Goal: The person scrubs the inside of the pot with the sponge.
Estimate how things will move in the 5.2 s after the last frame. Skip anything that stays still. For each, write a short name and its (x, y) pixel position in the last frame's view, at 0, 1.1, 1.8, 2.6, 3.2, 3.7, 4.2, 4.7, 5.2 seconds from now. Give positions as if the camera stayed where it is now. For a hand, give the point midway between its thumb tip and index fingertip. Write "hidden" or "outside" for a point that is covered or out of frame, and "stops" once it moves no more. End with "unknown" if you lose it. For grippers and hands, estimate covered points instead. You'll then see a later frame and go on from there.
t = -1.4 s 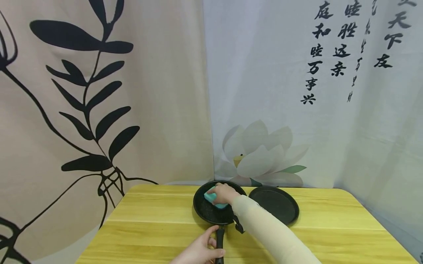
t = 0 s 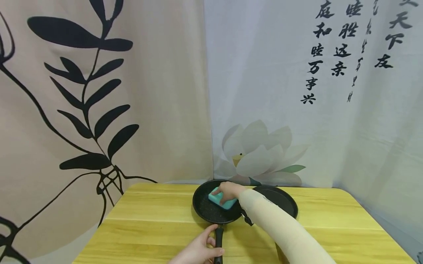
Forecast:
teal sponge: (222, 199) (226, 204) (223, 210) (214, 211) (212, 210) (212, 205) (213, 203) (213, 201) (215, 200)
right hand: (212, 200) (215, 204) (212, 210) (203, 212) (201, 210) (201, 205) (202, 202) (203, 201) (205, 199)

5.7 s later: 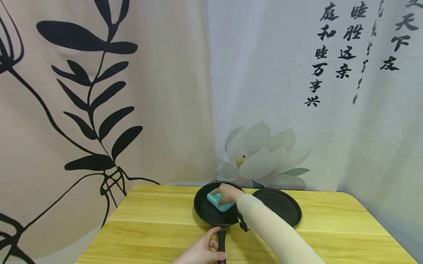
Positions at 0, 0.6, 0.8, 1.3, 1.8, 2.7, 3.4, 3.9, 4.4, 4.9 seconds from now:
teal sponge: (220, 201) (226, 201) (227, 201) (228, 204) (227, 207) (225, 212) (224, 210) (222, 205) (233, 190) (260, 179)
right hand: (211, 200) (216, 201) (217, 201) (218, 203) (216, 206) (214, 210) (213, 210) (214, 204) (226, 188) (252, 177)

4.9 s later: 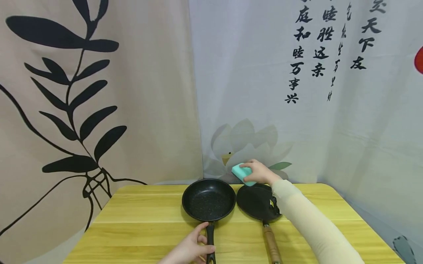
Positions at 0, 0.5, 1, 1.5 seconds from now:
teal sponge: (245, 175) (270, 174) (291, 182) (300, 192)
right hand: (238, 173) (263, 171) (283, 178) (293, 188)

